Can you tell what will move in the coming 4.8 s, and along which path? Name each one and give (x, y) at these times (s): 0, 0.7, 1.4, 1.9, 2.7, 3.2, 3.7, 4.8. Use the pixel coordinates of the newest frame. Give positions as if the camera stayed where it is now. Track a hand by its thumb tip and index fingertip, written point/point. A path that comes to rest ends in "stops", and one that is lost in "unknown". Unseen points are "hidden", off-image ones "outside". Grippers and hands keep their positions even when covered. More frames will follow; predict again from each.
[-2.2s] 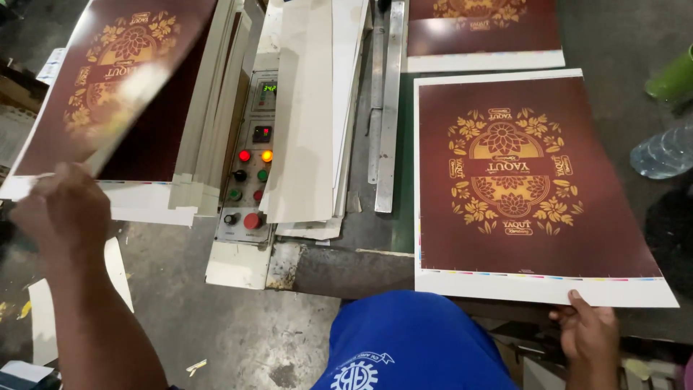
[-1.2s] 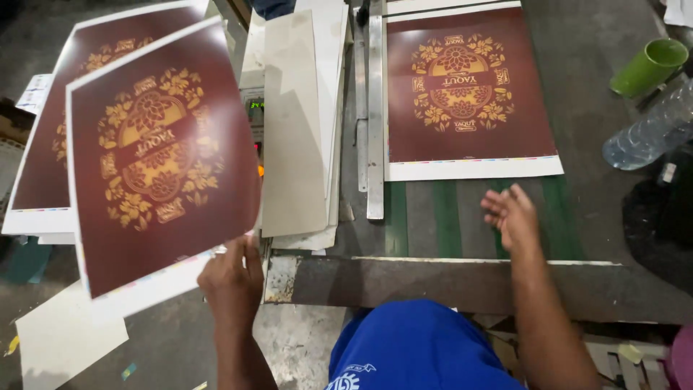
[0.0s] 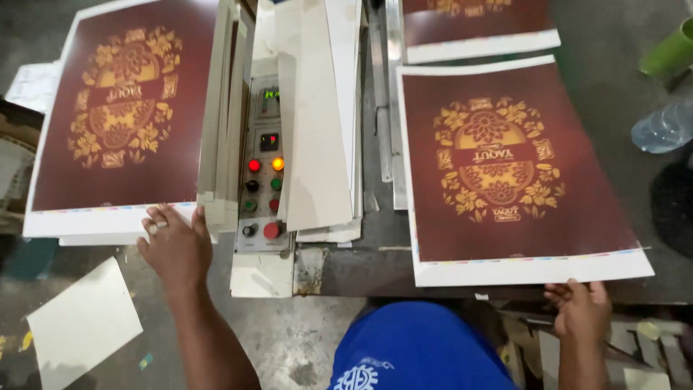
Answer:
maroon and gold printed sheet: (496, 157) (491, 93) (490, 0) (490, 0) (490, 0) hidden hidden hidden
maroon and gold printed sheet: (128, 95) (130, 105) (317, 150) (472, 141) (492, 96) (489, 9) stops
maroon and gold printed sheet: hidden hidden (121, 89) (121, 89) (106, 96) (241, 173) (375, 142) (492, 101)
maroon and gold printed sheet: hidden hidden hidden hidden (130, 95) (130, 95) (130, 95) (174, 142)
left hand: (198, 209)/(159, 203) (160, 216)/(156, 232) (449, 226)/(437, 230) (203, 193)/(148, 189) (126, 212)/(130, 229) (393, 219)/(386, 226) (290, 196)/(274, 186) (255, 202)/(248, 218)
right hand: (571, 278)/(575, 266) (542, 190)/(544, 182) (409, 266)/(403, 251) (548, 241)/(555, 229) (540, 186)/(536, 182) (434, 246)/(428, 223) (494, 233)/(490, 224) (557, 193)/(556, 186)

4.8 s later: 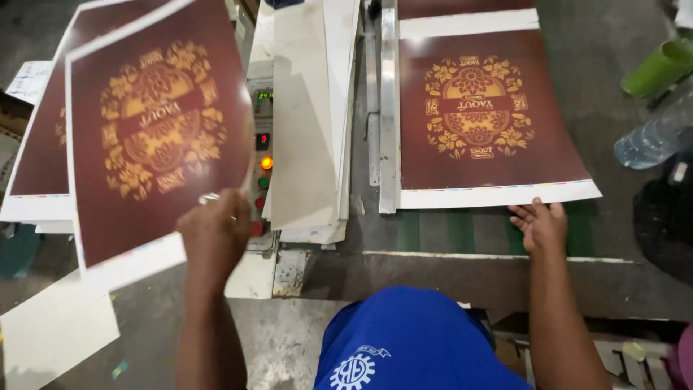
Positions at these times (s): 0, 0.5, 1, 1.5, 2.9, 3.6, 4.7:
maroon and gold printed sheet: (476, 107) (451, 8) (451, 8) (451, 8) hidden hidden hidden
maroon and gold printed sheet: (162, 117) (272, 145) (431, 136) (489, 158) (462, 41) (462, 41) hidden
maroon and gold printed sheet: (49, 125) (49, 125) (49, 125) (108, 84) (408, 164) (485, 157) (430, 65)
left hand: (242, 193)/(235, 209) (414, 209)/(406, 208) (227, 174)/(213, 169) (126, 187)/(116, 204) (272, 182)/(263, 177) (177, 219)/(143, 234) (116, 179)/(96, 191)
right hand: (539, 199)/(538, 192) (412, 248)/(406, 234) (502, 254)/(503, 246) (557, 274)/(562, 263) (502, 251)/(505, 242) (561, 268)/(570, 257) (503, 239)/(501, 226)

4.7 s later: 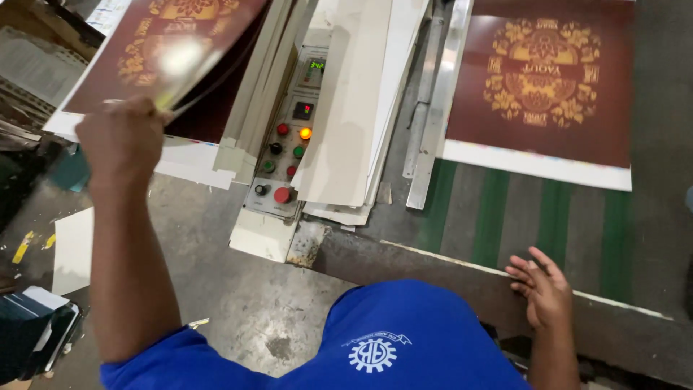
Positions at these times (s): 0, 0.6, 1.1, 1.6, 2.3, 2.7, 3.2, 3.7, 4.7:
maroon and gold printed sheet: (173, 27) (327, 96) (525, 150) (539, 133) (518, 51) (518, 51) (518, 51) (518, 51) hidden
maroon and gold printed sheet: (211, 103) (211, 103) (211, 103) (191, 45) (312, 115) (396, 118) (465, 143) (548, 157) (564, 2)
maroon and gold printed sheet: hidden hidden hidden hidden (163, 49) (163, 49) (163, 49) (189, 34) (290, 115)
left hand: (171, 117)/(151, 124) (460, 217)/(445, 213) (248, 150)/(192, 130) (216, 161)/(215, 177) (435, 205)/(420, 211) (450, 237)/(445, 221) (219, 159)/(178, 154) (198, 148)/(191, 164) (421, 204)/(410, 212)
right hand: (532, 263)/(532, 249) (414, 242)/(416, 219) (568, 284)/(574, 277) (578, 257)/(582, 249) (442, 247)/(440, 227) (467, 236)/(458, 234) (546, 262)/(555, 250) (599, 288)/(620, 277) (422, 242)/(422, 218)

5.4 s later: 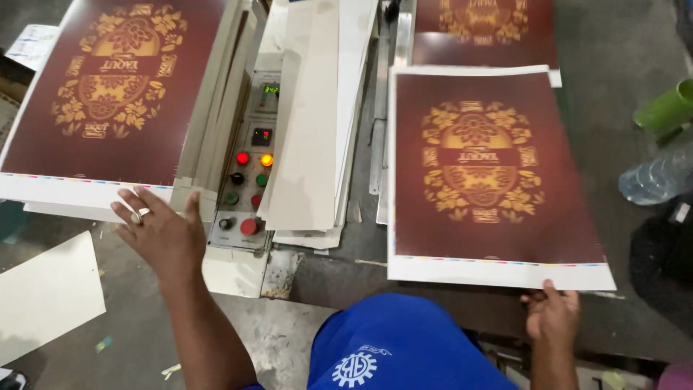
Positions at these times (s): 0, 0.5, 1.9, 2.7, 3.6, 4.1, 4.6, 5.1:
maroon and gold printed sheet: (481, 160) (483, 137) (486, 26) (486, 26) hidden hidden hidden hidden
maroon and gold printed sheet: (121, 67) (116, 77) (444, 163) (490, 132) (444, 51) (444, 51) (444, 51) hidden
maroon and gold printed sheet: hidden hidden (115, 75) (119, 76) (341, 142) (481, 161) (483, 148) (480, 106)
maroon and gold printed sheet: hidden hidden hidden (99, 94) (99, 94) (99, 94) (121, 67) (197, 125)
left hand: (195, 197)/(141, 186) (155, 203)/(146, 218) (202, 181)/(174, 173) (137, 178)/(132, 198) (426, 236)/(408, 227) (184, 184)/(132, 187) (122, 171)/(119, 191) (313, 204)/(305, 215)
right hand: (545, 280)/(553, 273) (537, 241)/(541, 232) (526, 271)/(530, 263) (542, 231)/(543, 225) (441, 246)/(439, 246) (547, 278)/(552, 265) (538, 257)/(541, 249) (486, 236)/(485, 224)

